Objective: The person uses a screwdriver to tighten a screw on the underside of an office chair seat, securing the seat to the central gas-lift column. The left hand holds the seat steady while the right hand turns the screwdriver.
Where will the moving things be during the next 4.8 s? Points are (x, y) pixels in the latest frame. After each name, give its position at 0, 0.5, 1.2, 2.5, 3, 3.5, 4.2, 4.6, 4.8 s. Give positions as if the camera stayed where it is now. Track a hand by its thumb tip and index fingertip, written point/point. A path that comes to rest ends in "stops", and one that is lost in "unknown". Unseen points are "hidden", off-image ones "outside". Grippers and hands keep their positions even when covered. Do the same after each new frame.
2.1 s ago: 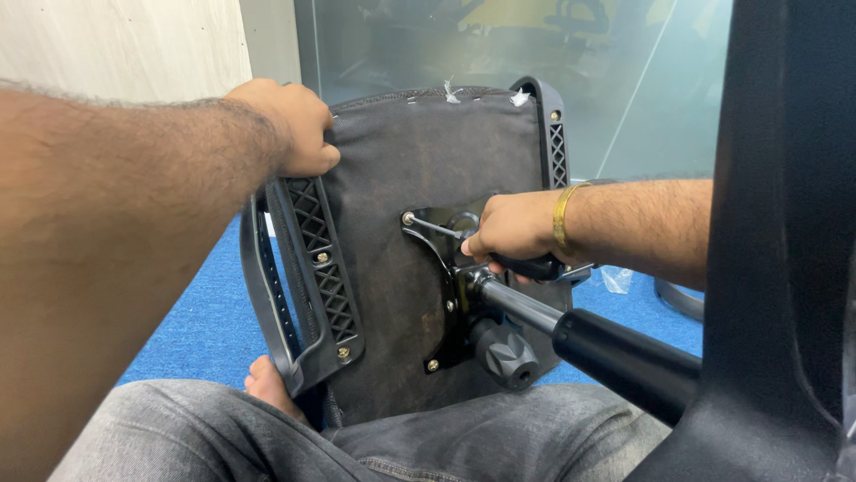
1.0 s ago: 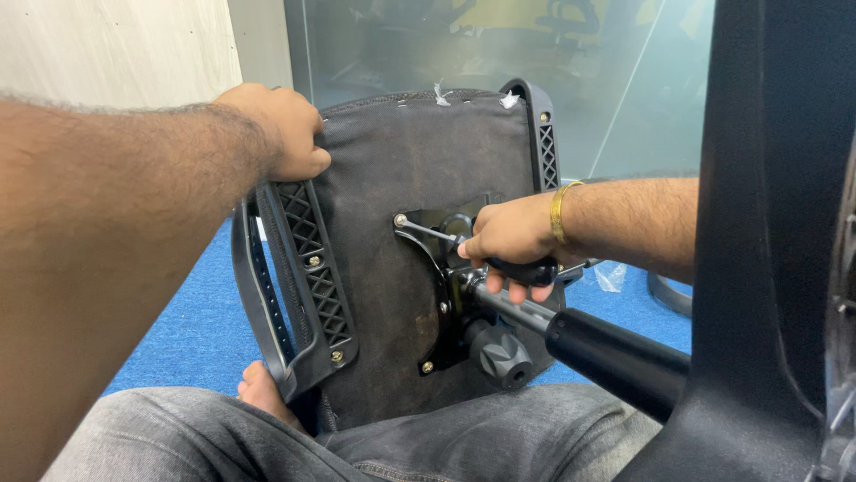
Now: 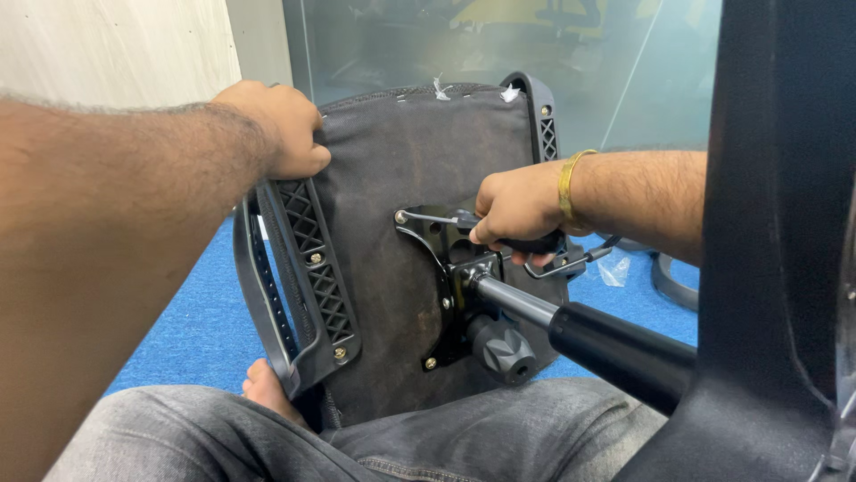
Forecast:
black-handled screwdriver: (479, 228) (479, 215) (483, 242) (485, 234) (483, 242) (482, 206) (480, 241) (480, 223) (482, 234)
right hand: (473, 238)/(493, 251) (495, 241)/(508, 237) (472, 244)/(481, 260) (468, 233)/(502, 258) (481, 247)/(501, 267) (489, 224)/(513, 208) (469, 252)/(488, 267) (482, 242)/(512, 235) (465, 224)/(489, 253)

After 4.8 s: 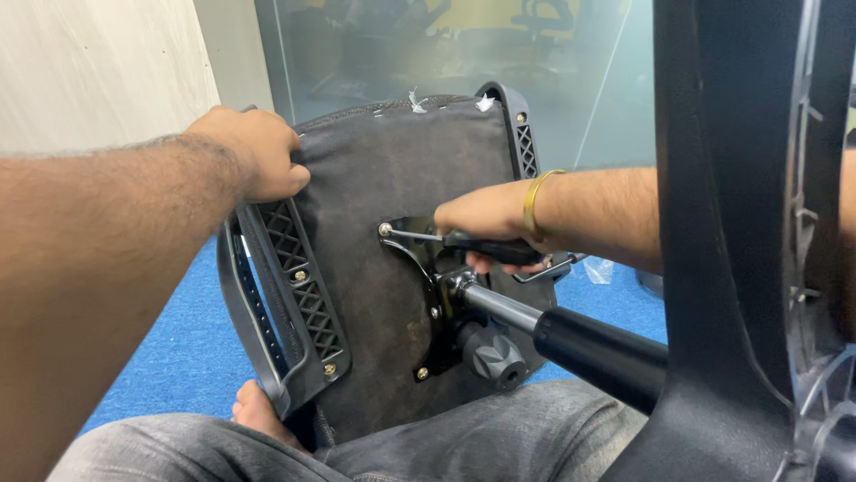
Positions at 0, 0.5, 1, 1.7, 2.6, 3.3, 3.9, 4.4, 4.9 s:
right hand: (446, 233)/(471, 261) (457, 256)/(481, 281) (462, 244)/(488, 242) (449, 240)/(464, 262) (458, 246)/(492, 247) (454, 244)/(472, 264) (449, 255)/(482, 253) (453, 243)/(461, 266) (459, 250)/(492, 262)

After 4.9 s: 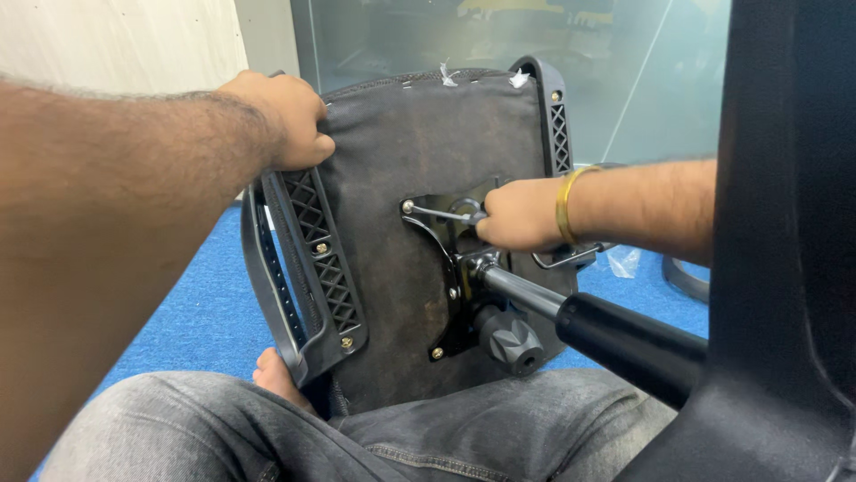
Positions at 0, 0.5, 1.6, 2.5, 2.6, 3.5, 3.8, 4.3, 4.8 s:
black-handled screwdriver: (481, 220) (487, 225) (481, 234) (479, 246) (476, 247) (486, 230) stops
right hand: (484, 231)/(518, 245) (473, 229)/(500, 252) (472, 240)/(504, 257) (465, 238)/(483, 265) (465, 240)/(482, 269) (466, 232)/(494, 252) (469, 235)/(506, 255) (465, 232)/(499, 258) (469, 234)/(512, 253)

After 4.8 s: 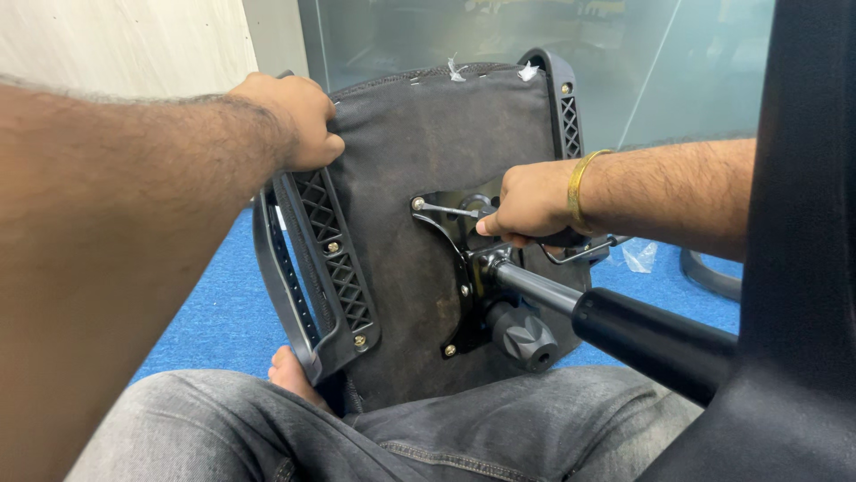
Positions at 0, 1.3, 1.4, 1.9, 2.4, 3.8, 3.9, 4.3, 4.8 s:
black-handled screwdriver: (498, 221) (491, 241) (488, 243) (494, 223) (493, 231) stops
left hand: (325, 142)/(317, 121) (324, 144)/(320, 128) (318, 141)/(322, 130) (323, 142)/(315, 133) (310, 143)/(306, 137) stops
right hand: (478, 229)/(522, 247) (481, 241)/(498, 259) (480, 247)/(489, 264) (495, 238)/(530, 238) (480, 251)/(503, 255) (481, 230)/(508, 257) (471, 231)/(495, 261) (487, 234)/(497, 257) (479, 233)/(513, 269)

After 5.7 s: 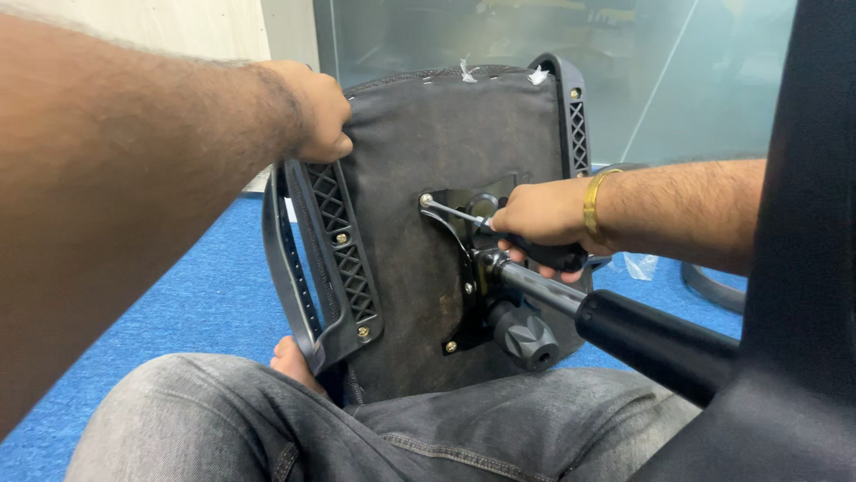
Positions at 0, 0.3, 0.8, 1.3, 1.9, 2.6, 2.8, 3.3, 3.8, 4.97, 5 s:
black-handled screwdriver: (503, 232) (507, 206) (505, 227) (498, 239) (505, 226) (509, 217) (510, 224) (507, 204) (508, 224) stops
right hand: (493, 222)/(512, 254) (507, 219)/(535, 217) (495, 218)/(515, 244) (488, 233)/(505, 264) (488, 225)/(515, 250) (495, 224)/(529, 239) (503, 223)/(518, 243) (521, 218)/(540, 211) (494, 217)/(517, 242) (491, 224)/(518, 250) (492, 224)/(514, 250)

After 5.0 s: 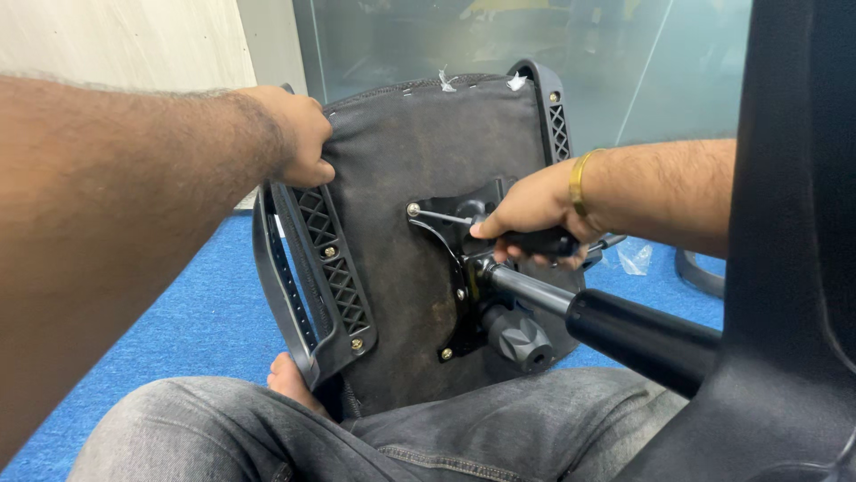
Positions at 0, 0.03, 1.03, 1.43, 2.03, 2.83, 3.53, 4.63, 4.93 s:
black-handled screwdriver: (492, 229) (492, 232) (492, 230) (497, 209) (496, 233) (491, 230) (492, 239) (490, 228) (493, 230)
left hand: (319, 169)/(304, 148) (318, 168)/(304, 147) (318, 169)/(303, 147) (319, 169)/(303, 147) (320, 168)/(304, 147) (321, 170)/(307, 144) (308, 183)/(302, 150) stops
right hand: (477, 231)/(504, 255) (478, 230)/(500, 255) (481, 229)/(504, 246) (492, 224)/(526, 223) (494, 223)/(516, 250) (478, 224)/(496, 248) (474, 246)/(501, 263) (493, 268)/(522, 247) (489, 260)/(517, 267)

